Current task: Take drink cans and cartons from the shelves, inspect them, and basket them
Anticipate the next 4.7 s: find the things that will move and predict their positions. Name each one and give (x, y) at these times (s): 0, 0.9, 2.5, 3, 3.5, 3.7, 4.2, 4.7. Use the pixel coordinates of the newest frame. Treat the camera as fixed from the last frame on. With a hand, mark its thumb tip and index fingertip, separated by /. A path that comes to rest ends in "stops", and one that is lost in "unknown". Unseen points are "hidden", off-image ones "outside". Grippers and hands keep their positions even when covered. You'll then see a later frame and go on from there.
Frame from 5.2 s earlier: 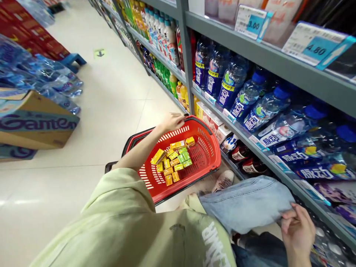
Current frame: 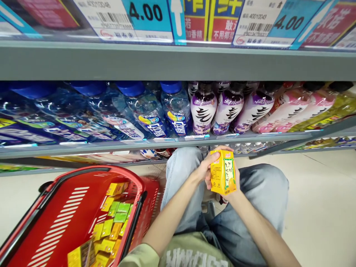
orange drink carton with green-framed label: (223, 172) (224, 174) (219, 172) (218, 167) (221, 166) (218, 163) stops
left hand: (219, 154)/(231, 152) (220, 154)/(234, 153) (210, 146)/(228, 151) unknown
right hand: (227, 156)/(211, 166) (230, 156)/(210, 170) (229, 156)/(208, 163) (223, 161)/(204, 157) (231, 160)/(213, 158) (227, 162)/(215, 157) (222, 166)/(220, 155) (216, 167)/(218, 154)

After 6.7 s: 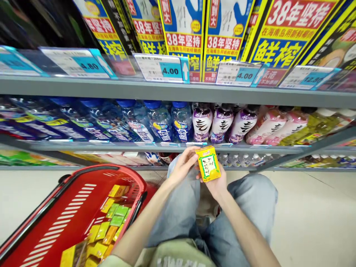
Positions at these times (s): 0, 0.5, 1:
orange drink carton with green-framed label: (208, 164) (194, 168) hidden
left hand: (198, 156)/(200, 149) (188, 167)/(190, 153) unknown
right hand: (213, 160)/(201, 161) (206, 161)/(194, 163) (206, 168)/(198, 168)

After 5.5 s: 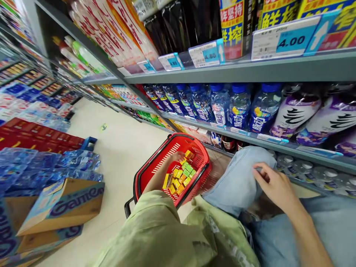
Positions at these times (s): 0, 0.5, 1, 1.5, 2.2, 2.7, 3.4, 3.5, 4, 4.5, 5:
yellow drink carton with blue back: (167, 181) (170, 182) (172, 183) (181, 150) (286, 165) (290, 166) (290, 167) stops

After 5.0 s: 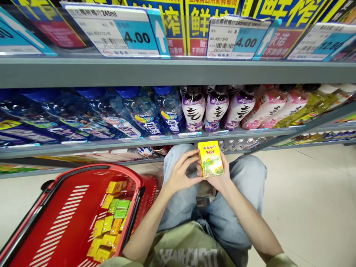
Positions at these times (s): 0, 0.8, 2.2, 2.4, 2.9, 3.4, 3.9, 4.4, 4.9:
yellow drink carton with blue back: (211, 159) (210, 157) (195, 150) (195, 150) stops
left hand: (206, 178)/(202, 158) (203, 174)/(201, 156) (191, 164)/(185, 148) (192, 164)/(186, 147) (193, 164)/(187, 148) (193, 165)/(188, 148) (195, 166)/(190, 149) (196, 166)/(191, 153) (196, 167)/(189, 158)
right hand: (216, 148)/(202, 154) (216, 148)/(203, 151) (213, 153)/(212, 141) (214, 153)/(212, 142) (214, 153)/(212, 142) (214, 154)/(213, 143) (213, 153)/(212, 144) (212, 153)/(211, 143) (210, 154)/(209, 145)

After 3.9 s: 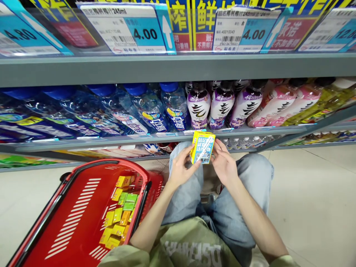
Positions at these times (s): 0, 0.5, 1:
left hand: (199, 162)/(194, 146) (200, 162)/(195, 150) (200, 163)/(194, 155)

